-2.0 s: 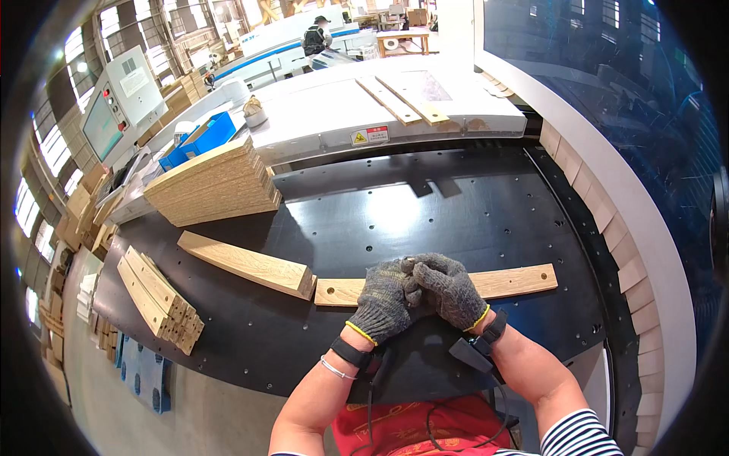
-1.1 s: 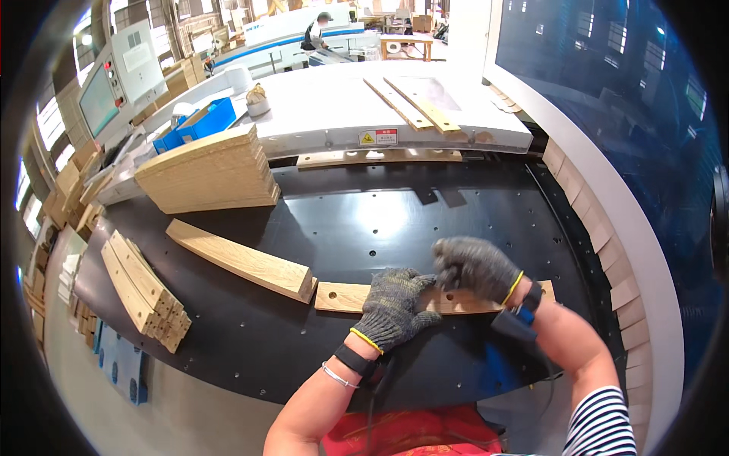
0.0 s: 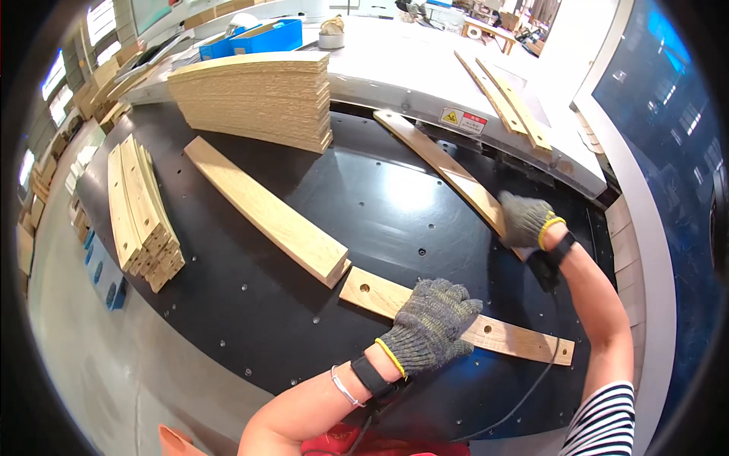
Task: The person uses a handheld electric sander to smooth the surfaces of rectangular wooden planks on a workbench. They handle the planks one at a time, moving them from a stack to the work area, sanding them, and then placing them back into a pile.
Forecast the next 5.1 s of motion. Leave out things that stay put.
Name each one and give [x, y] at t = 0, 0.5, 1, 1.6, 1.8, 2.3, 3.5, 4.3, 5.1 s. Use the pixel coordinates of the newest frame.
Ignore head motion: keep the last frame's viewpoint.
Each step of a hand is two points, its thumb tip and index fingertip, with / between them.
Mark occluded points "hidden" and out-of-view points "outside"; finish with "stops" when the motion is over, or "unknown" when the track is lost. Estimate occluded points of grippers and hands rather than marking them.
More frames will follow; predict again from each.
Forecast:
wooden plank with drilled holes: [458, 180] [479, 307] [499, 326] [522, 348] stops
light wooden plank: [264, 206] [264, 206] [255, 198] [425, 220] [463, 232] [511, 198] [543, 179] [545, 181] [594, 210]
left hand: [469, 345]/[476, 304] [474, 342]/[489, 283] [467, 348]/[472, 282] [463, 367]/[482, 299] [462, 370]/[482, 301] [459, 378]/[479, 304] [459, 376]/[477, 304] [460, 374]/[479, 304] [458, 369]/[478, 307]
right hand: [505, 235]/[508, 211] [529, 317]/[515, 300] [305, 266]/[324, 230] [489, 268]/[497, 239] [483, 254]/[492, 233] [477, 231]/[492, 229] [505, 174]/[529, 174] [503, 188]/[530, 178] [428, 320]/[440, 275]

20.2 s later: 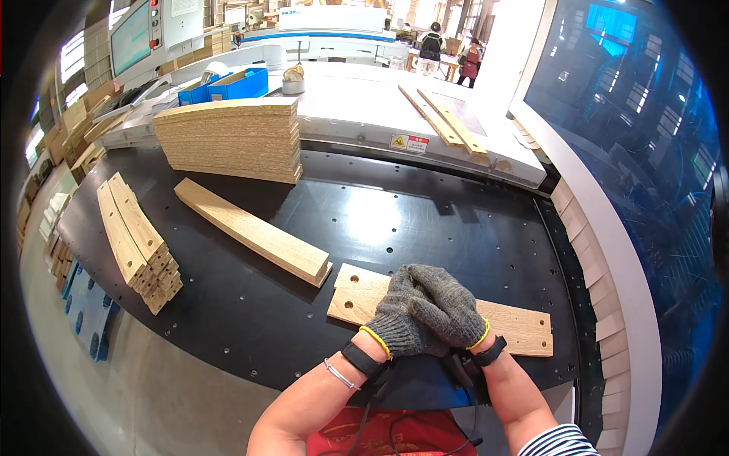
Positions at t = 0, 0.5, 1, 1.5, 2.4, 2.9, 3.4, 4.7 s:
light wooden plank: hidden hidden hidden hidden hidden [516, 186] [516, 186] [440, 224]
right hand: [412, 303]/[416, 270] [411, 303]/[415, 270] [410, 304]/[414, 271] [410, 305]/[415, 272] [411, 306]/[414, 271] [409, 307]/[414, 272] [440, 279]/[431, 262] [477, 261]/[476, 232]

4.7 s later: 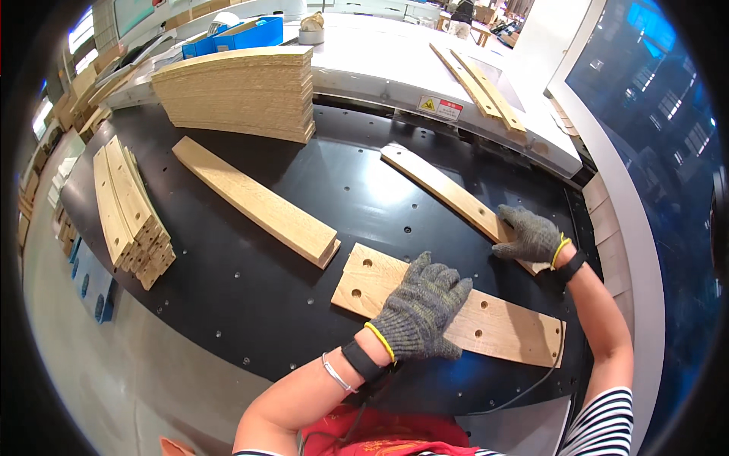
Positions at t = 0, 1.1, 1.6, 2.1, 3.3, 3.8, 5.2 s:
light wooden plank: [467, 205] [476, 273] [476, 273] [476, 273] [476, 273] [476, 273] [486, 230]
light wooden plank: [253, 198] [360, 195] [473, 180] [494, 150] [518, 162] [523, 164] [558, 182]
left hand: [457, 349]/[468, 280] [467, 347]/[472, 278] [459, 349]/[468, 282] [456, 356]/[464, 287] [451, 356]/[461, 286] [452, 354]/[462, 286] [398, 374]/[398, 348]
right hand: [501, 251]/[504, 218] [464, 240]/[458, 206] [508, 201]/[513, 194] [465, 158]/[471, 154] [489, 158]/[503, 160] [484, 160]/[498, 162] [511, 249]/[515, 237]

